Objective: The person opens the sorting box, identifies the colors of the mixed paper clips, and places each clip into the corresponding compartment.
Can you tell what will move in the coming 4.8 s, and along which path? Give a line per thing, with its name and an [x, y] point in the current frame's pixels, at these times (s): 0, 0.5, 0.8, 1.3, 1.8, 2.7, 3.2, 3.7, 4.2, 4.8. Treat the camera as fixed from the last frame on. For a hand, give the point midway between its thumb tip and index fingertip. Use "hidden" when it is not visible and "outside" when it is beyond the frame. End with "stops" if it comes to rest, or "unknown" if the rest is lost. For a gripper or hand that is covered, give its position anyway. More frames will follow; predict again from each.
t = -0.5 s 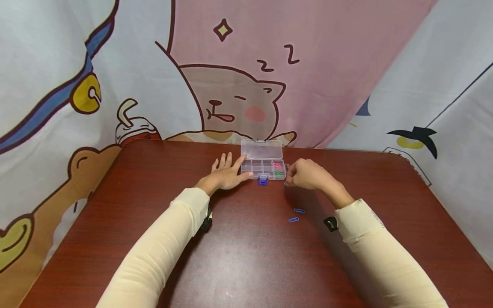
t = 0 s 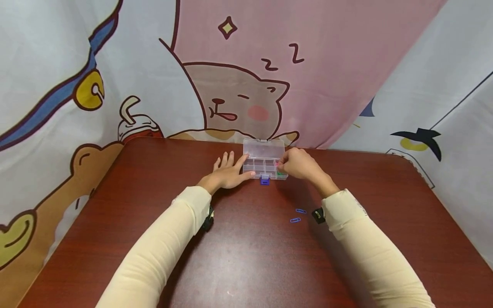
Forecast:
blue paper clip: [300, 210] [300, 210] [300, 210] [300, 210] [300, 210] [300, 210] [300, 210] [300, 210] [299, 209] [296, 198]
right hand: [285, 169] [279, 166] [281, 167] [281, 168] [288, 172] [309, 192] [307, 210] [308, 211] [308, 211] [306, 200]

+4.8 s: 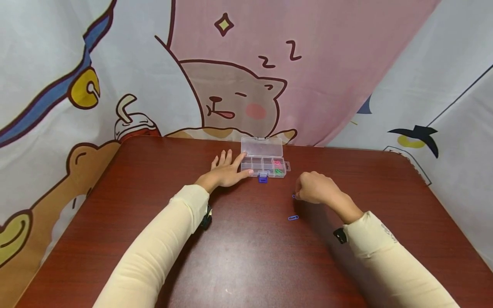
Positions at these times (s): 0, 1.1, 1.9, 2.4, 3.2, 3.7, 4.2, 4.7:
blue paper clip: [293, 217] [293, 217] [293, 217] [293, 217] [293, 217] [293, 217] [293, 218] [287, 205]
right hand: [304, 198] [284, 170] [280, 168] [283, 172] [296, 188] [301, 211] [300, 218] [298, 209]

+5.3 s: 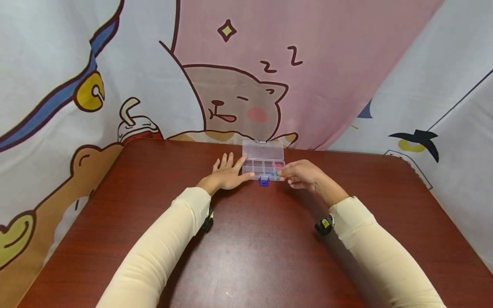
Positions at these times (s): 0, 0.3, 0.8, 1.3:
right hand: [284, 173] [278, 168] [279, 168] [286, 158]

